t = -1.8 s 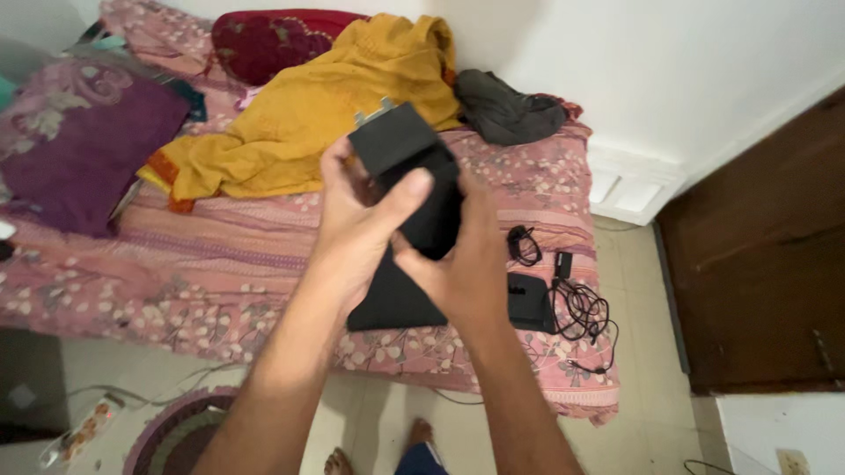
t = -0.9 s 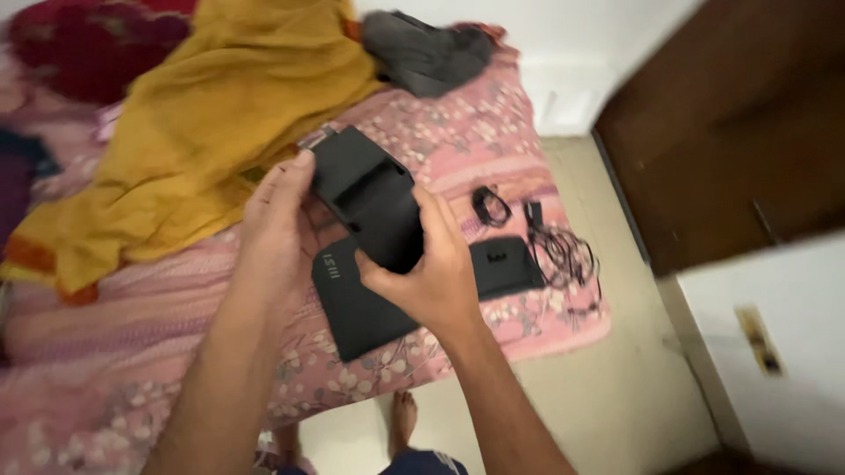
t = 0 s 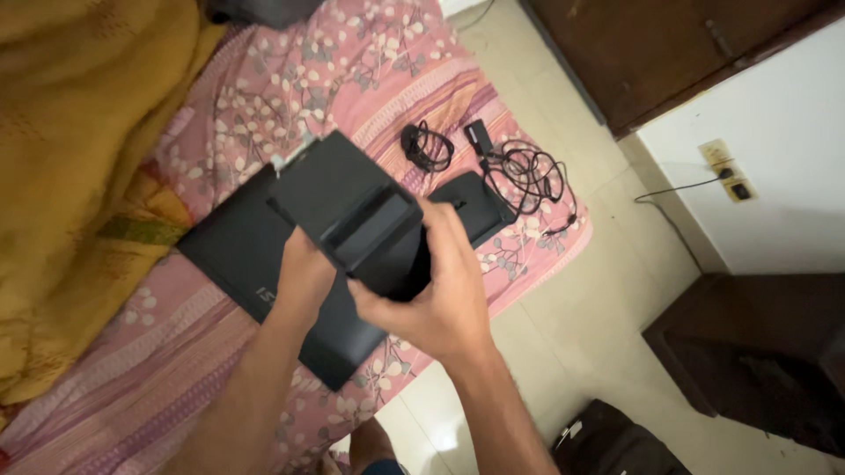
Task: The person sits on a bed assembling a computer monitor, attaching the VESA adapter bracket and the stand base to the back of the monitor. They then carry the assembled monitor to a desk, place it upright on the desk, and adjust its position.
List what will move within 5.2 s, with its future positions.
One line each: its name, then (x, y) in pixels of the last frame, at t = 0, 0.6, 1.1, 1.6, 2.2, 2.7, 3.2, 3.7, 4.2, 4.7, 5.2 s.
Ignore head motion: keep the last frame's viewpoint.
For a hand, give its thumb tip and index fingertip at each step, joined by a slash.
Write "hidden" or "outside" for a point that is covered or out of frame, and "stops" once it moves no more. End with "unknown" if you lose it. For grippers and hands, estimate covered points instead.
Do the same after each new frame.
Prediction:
black monitor stand arm with metal bracket: (358, 215) (459, 154) (411, 212) (249, 327) (258, 372) (322, 365) (374, 306) (389, 299) (378, 300) (334, 259) (339, 249)
left hand: (343, 235)/(336, 214) (376, 137)/(393, 143) (392, 181)/(412, 182) (289, 278)/(301, 291) (297, 295)/(317, 299) (365, 308)/(370, 286) (387, 272)/(390, 259) (378, 285)/(391, 252) (349, 247)/(338, 216) (298, 202)/(267, 163) (294, 186)/(263, 159)
right hand: (356, 279)/(406, 194) (435, 196)/(494, 154) (386, 243)/(441, 222) (225, 341)/(271, 348) (226, 386)/(286, 395) (291, 378)/(346, 383) (347, 321)/(398, 322) (362, 315)/(410, 313) (354, 314)/(401, 311) (311, 276)/(358, 266) (319, 267)/(361, 254)

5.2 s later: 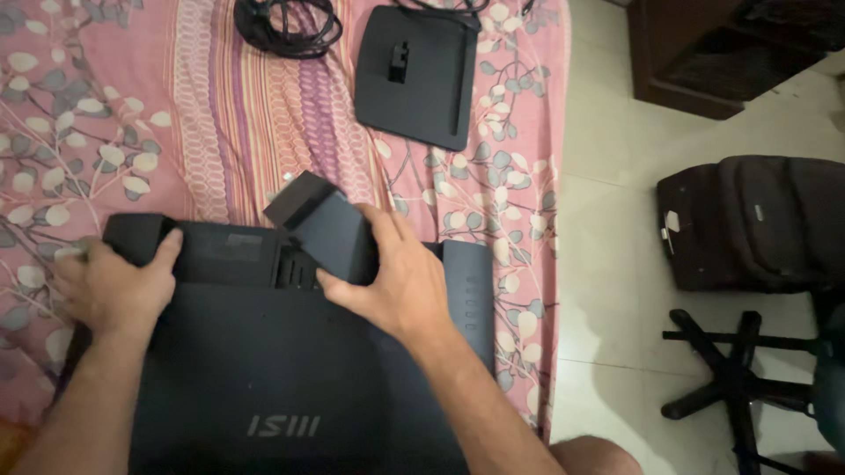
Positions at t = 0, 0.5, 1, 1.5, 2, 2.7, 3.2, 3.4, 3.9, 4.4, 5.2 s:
black monitor stand arm with metal bracket: (326, 227) (374, 204) (405, 189) (417, 192) (325, 282) (280, 377) (305, 365) (342, 301) (373, 287) (402, 316) (344, 294)
black MSI monitor: (284, 350) (277, 292) (269, 276) (264, 267) (198, 258) (182, 288) (184, 291) (181, 300) (179, 298) (136, 300) (132, 301)
left hand: (178, 239)/(93, 245) (202, 143)/(148, 137) (169, 295)/(134, 290) (139, 273)/(136, 270) (144, 180)/(48, 191) (216, 236)/(116, 186) (255, 284)/(179, 227) (314, 294)/(256, 239) (336, 368)/(289, 288) (235, 394)/(198, 319) (74, 246)/(26, 274)
right hand: (324, 280)/(363, 206) (366, 247)/(410, 191) (391, 224)/(442, 180) (403, 222)/(457, 182) (309, 321)/(363, 270) (261, 427)/(326, 358) (286, 416)/(349, 349) (318, 345)/(382, 288) (354, 333)/(419, 267) (381, 369)/(448, 289) (338, 349)/(379, 272)

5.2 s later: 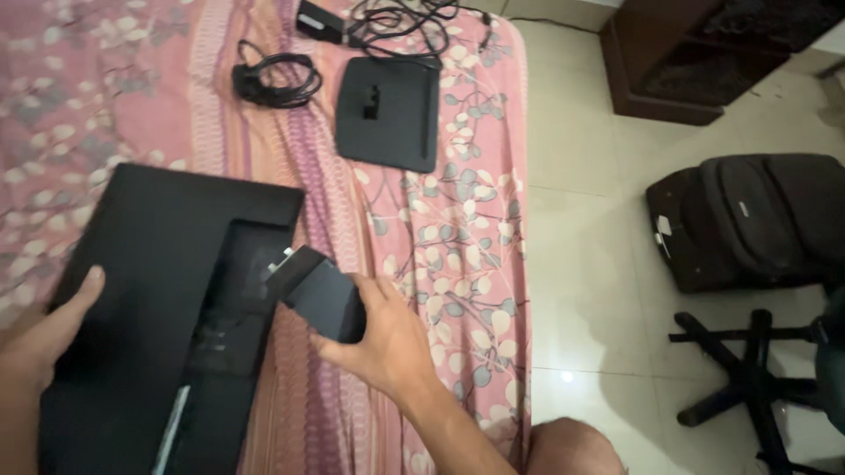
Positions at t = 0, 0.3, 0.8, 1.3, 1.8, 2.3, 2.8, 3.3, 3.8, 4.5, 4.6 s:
black monitor stand arm with metal bracket: (321, 294) (331, 279) (300, 289) (254, 261) (259, 349) (265, 362) (304, 308) (296, 314) (293, 315) (301, 319) (314, 320)
black MSI monitor: (152, 330) (187, 315) (212, 310) stops
left hand: (102, 279)/(62, 308) (169, 274)/(83, 268) (217, 253)/(142, 240) (248, 272)/(243, 239) (199, 308)/(167, 262) (208, 303)/(184, 262) (256, 270)/(226, 229) (271, 279)/(228, 234) (264, 291)/(231, 239) (265, 290)/(234, 241) (261, 276)/(229, 235)
right hand: (316, 341)/(352, 275) (325, 326)/(362, 262) (293, 333)/(341, 274) (238, 308)/(298, 241) (229, 432)/(323, 326) (250, 423)/(330, 335) (297, 354)/(336, 287) (293, 356)/(322, 283) (292, 354)/(308, 280) (304, 358)/(320, 290) (311, 343)/(336, 283)

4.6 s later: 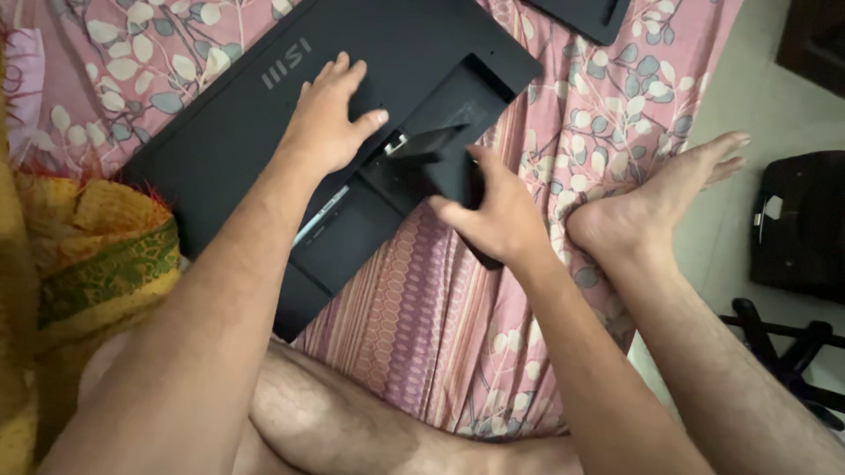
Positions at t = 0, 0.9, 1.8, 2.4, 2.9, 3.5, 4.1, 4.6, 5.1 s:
black monitor stand arm with metal bracket: (442, 178) (476, 199) (502, 187) (491, 181) (491, 221) (474, 243) (475, 224) (559, 134) (626, 120)
left hand: (383, 117)/(359, 58) (402, 47)/(441, 34) (486, 27)/(541, 63) (450, 5)/(529, 49) (449, 36)/(539, 72) (379, 87)/(524, 108) (384, 23)/(509, 58) outside outside
right hand: (437, 200)/(474, 146) (525, 188)/(402, 160) (559, 165)/(434, 134) (536, 148)/(435, 127) (523, 182)/(471, 145) (496, 213)/(463, 187) (530, 188)/(465, 175) (541, 254)/(577, 72) (532, 249)/(684, 18)

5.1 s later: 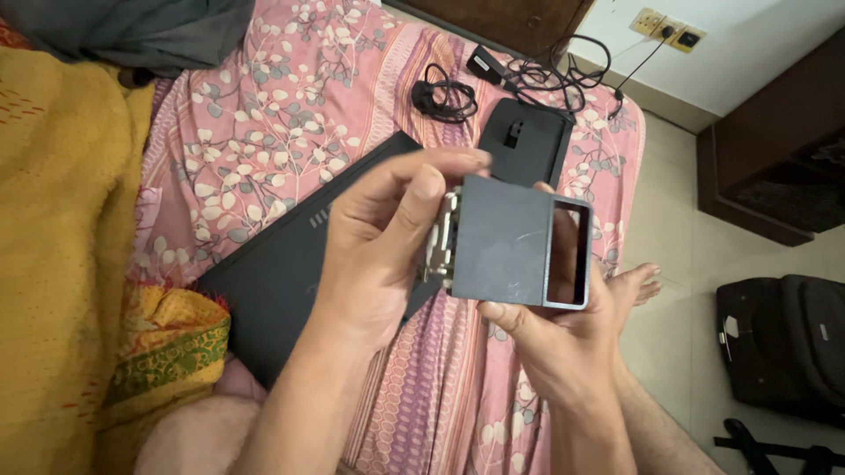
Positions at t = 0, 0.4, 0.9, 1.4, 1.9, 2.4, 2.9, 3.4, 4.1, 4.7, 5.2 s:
black monitor stand arm with metal bracket: (508, 245) (514, 266) (522, 252) (498, 265) (451, 291) (470, 306) (452, 320) (456, 318) (498, 261) (494, 230) (481, 267)
left hand: (426, 181)/(464, 170) (432, 207)/(446, 191) (443, 193)/(454, 181) (444, 199)/(423, 209) (410, 213)/(405, 194) (408, 210)/(401, 173) (390, 221)/(385, 176) (394, 214)/(391, 168) (411, 226)/(419, 170) (431, 256)/(431, 168) (380, 294)/(385, 180)
right hand: (480, 311)/(542, 203) (487, 312)/(560, 225) (486, 304)/(561, 213) (529, 302)/(498, 226) (512, 248)/(427, 238) (523, 264)/(431, 247) (505, 279)/(423, 255) (513, 271)/(418, 256) (466, 305)/(526, 185) (458, 284)/(547, 200) (476, 277)/(569, 249)

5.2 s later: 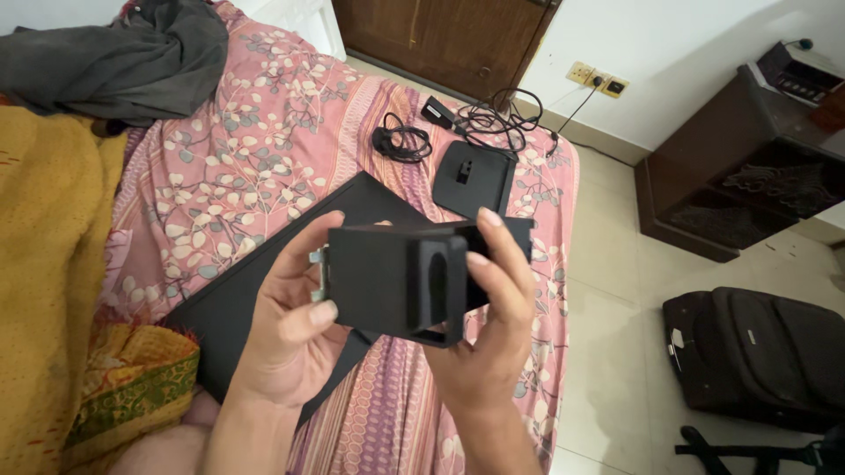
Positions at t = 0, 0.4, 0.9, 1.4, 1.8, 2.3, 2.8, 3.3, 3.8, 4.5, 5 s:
black monitor stand arm with metal bracket: (416, 277) (412, 282) (402, 310) (387, 303) (383, 308) (380, 310) (379, 311) (376, 311) (374, 311) stops
left hand: (335, 303)/(339, 212) (355, 300)/(365, 249) (349, 280)/(339, 265) (355, 285)/(344, 273) (360, 289)/(346, 278) (360, 293)/(345, 279) (360, 292)/(346, 278) (355, 290)/(346, 269) (355, 293)/(345, 268) (352, 294)/(345, 273) (345, 282)/(343, 276)
right hand: (413, 286)/(474, 258) (391, 314)/(423, 251) (389, 332)/(422, 296) (372, 326)/(406, 290) (372, 328)/(402, 291) (369, 331)/(397, 293) (368, 332)/(399, 290) (364, 330)/(397, 285) (359, 330)/(394, 285) (352, 328)/(388, 290) (345, 334)/(387, 284)

